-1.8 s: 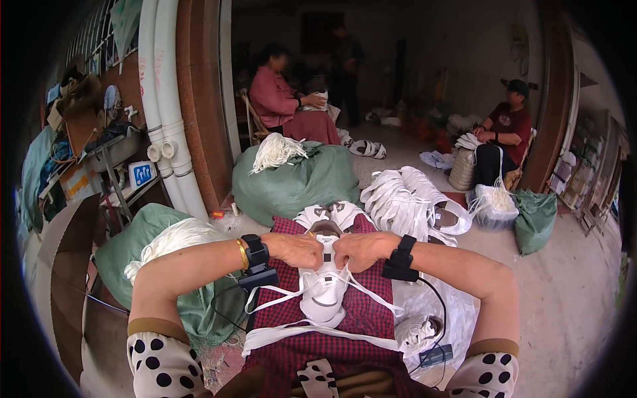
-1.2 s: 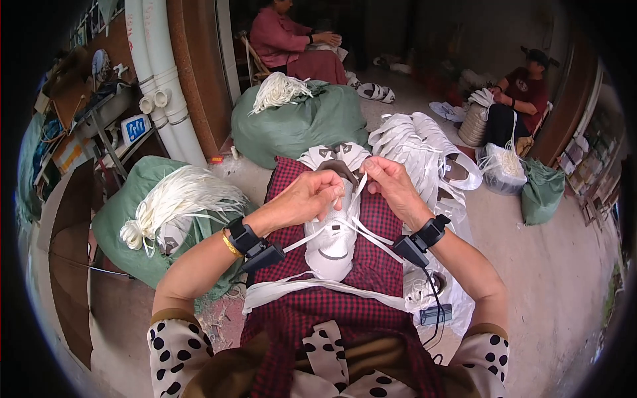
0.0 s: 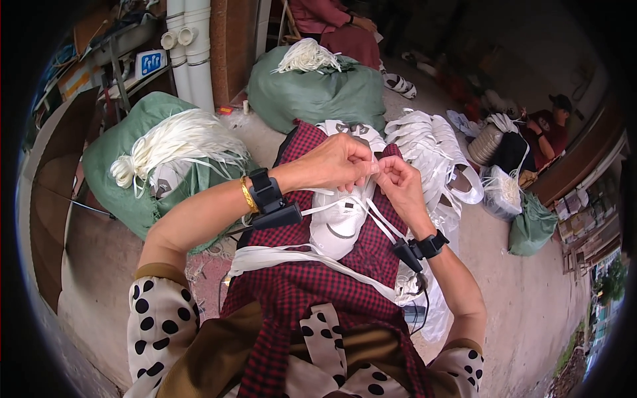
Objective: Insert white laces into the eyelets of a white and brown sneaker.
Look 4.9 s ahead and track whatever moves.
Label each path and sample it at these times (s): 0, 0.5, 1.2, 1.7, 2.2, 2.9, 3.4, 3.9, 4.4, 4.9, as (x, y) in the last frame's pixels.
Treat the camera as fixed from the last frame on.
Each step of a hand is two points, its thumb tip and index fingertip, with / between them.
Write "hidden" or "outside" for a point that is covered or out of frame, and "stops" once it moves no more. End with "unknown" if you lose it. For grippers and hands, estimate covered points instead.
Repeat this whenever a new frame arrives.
left hand: (373, 168)/(366, 180) (367, 152)/(373, 162) (236, 113)/(245, 115) (245, 113)/(254, 117) (349, 81)/(356, 110) (209, 117)/(219, 133) (235, 135)/(232, 118) (317, 186)/(325, 176) (319, 189)/(327, 177) (318, 184)/(322, 175)
right hand: (373, 172)/(372, 170) (350, 188)/(348, 192) (410, 160)/(402, 173) (412, 159)/(404, 172) (346, 171)/(329, 161) (376, 162)/(373, 164) (423, 197)/(429, 193) (360, 215)/(361, 208) (372, 192)/(372, 183) (389, 189)/(379, 176)

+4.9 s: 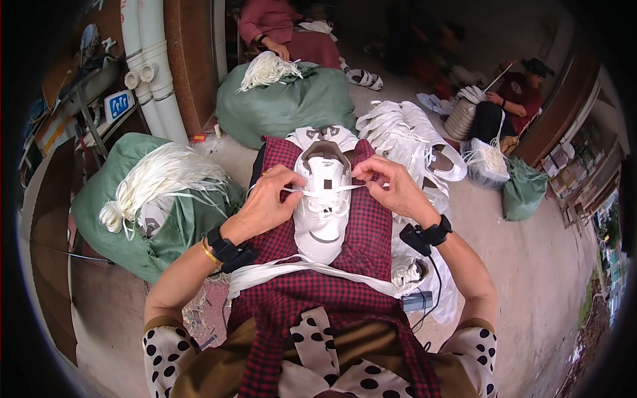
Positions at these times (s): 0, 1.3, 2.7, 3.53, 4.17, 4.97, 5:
left hand: (297, 194)/(299, 184) (272, 185)/(271, 176) (318, 221)/(317, 208) (314, 202)/(304, 201) (321, 215)/(310, 200) (326, 202)/(319, 193) (323, 203)/(316, 195)
right hand: (366, 185)/(354, 174) (350, 198)/(342, 191) (339, 191)/(338, 187) (341, 193)/(336, 188) (380, 170)/(380, 164) (342, 208)/(344, 199) (340, 210)/(342, 199)

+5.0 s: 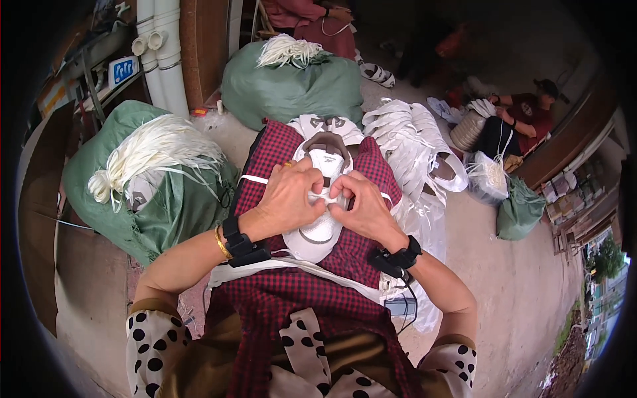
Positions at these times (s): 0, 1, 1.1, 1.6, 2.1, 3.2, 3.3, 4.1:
white and brown sneaker: (318, 197) (399, 230) (399, 230) (399, 230) (399, 230) (317, 196) stops
white shoelace: (324, 196) (397, 223) (397, 223) (397, 223) (397, 223) (319, 195) stops
left hand: (317, 199)/(311, 190) (298, 385)/(306, 392) unknown
right hand: (333, 209)/(337, 198) (548, 370)/(575, 326) unknown

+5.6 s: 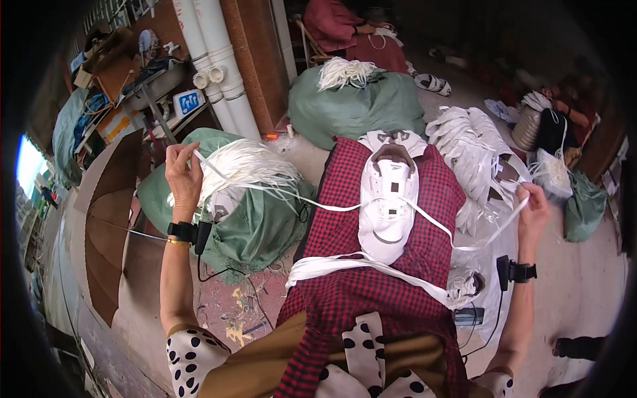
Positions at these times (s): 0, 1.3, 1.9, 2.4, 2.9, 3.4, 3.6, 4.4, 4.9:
white and brown sneaker: (388, 204) (393, 206) (404, 215) (394, 210) (386, 206) stops
left hand: (196, 151)/(201, 141) (375, 193)/(377, 189) (385, 188)/(395, 177) (381, 193)/(384, 182) (421, 178)/(418, 175) (386, 185)/(383, 187) (384, 193)/(382, 189) (390, 193)/(387, 191) (389, 193)/(392, 182)
right hand: (523, 192)/(524, 186) (417, 200)/(417, 192) (409, 178)/(403, 166) (396, 181)/(396, 169) (437, 169)/(444, 160) (397, 172)/(398, 157) (391, 168)/(389, 163) stops

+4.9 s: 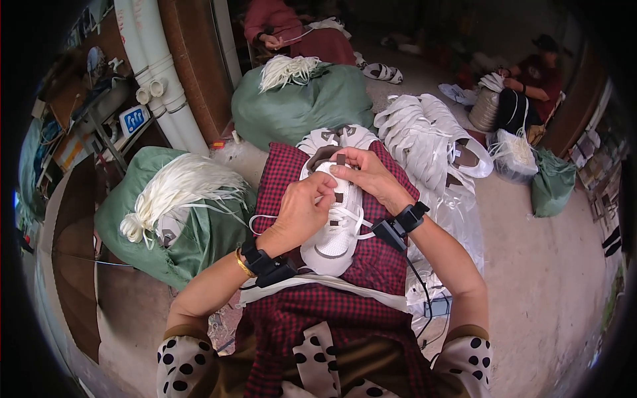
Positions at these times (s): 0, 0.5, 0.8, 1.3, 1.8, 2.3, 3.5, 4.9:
white shoelace: (339, 212) (337, 211) (339, 211) (338, 212) (345, 205) (343, 208) (352, 214) (338, 211)
left hand: (328, 198)/(330, 186) (331, 197)/(345, 151) (334, 195)/(350, 164) (336, 195)/(346, 160) (338, 187)/(350, 160) (327, 181)/(330, 161) (340, 199)/(340, 198) (341, 177)/(335, 160)
right hand: (331, 170)/(329, 163) (356, 176)/(352, 166) (355, 193)/(347, 177) (350, 192)/(343, 177) (396, 173)/(388, 165) (408, 191)/(415, 184) (358, 199)/(359, 178) (356, 201)/(354, 197)

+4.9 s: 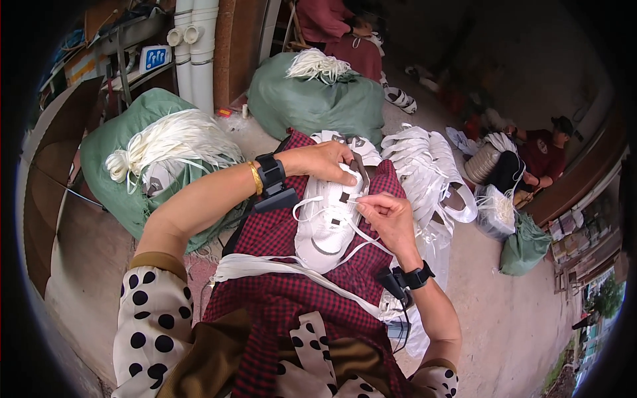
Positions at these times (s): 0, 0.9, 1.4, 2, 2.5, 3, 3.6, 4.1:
white and brown sneaker: (330, 212) (333, 211) (330, 205) (338, 214) (338, 212) (331, 188) (339, 187) (332, 206)
white shoelace: (339, 212) (341, 211) (338, 205) (347, 206) (349, 204) (307, 172) (299, 181) (338, 197)
left hand: (349, 181)/(346, 165) (349, 186)/(348, 182) (333, 196)/(347, 175) (339, 193)/(344, 162) (343, 187)/(337, 183) (251, 153)/(248, 150) (247, 151)/(244, 147) (316, 169)/(309, 169)
right hand: (360, 207)/(358, 203) (356, 202)/(356, 201) (351, 196)/(352, 195) (358, 191)/(361, 186) (354, 189)/(359, 186) (363, 181)/(365, 174) (370, 194)/(370, 185) (372, 184)/(373, 186)

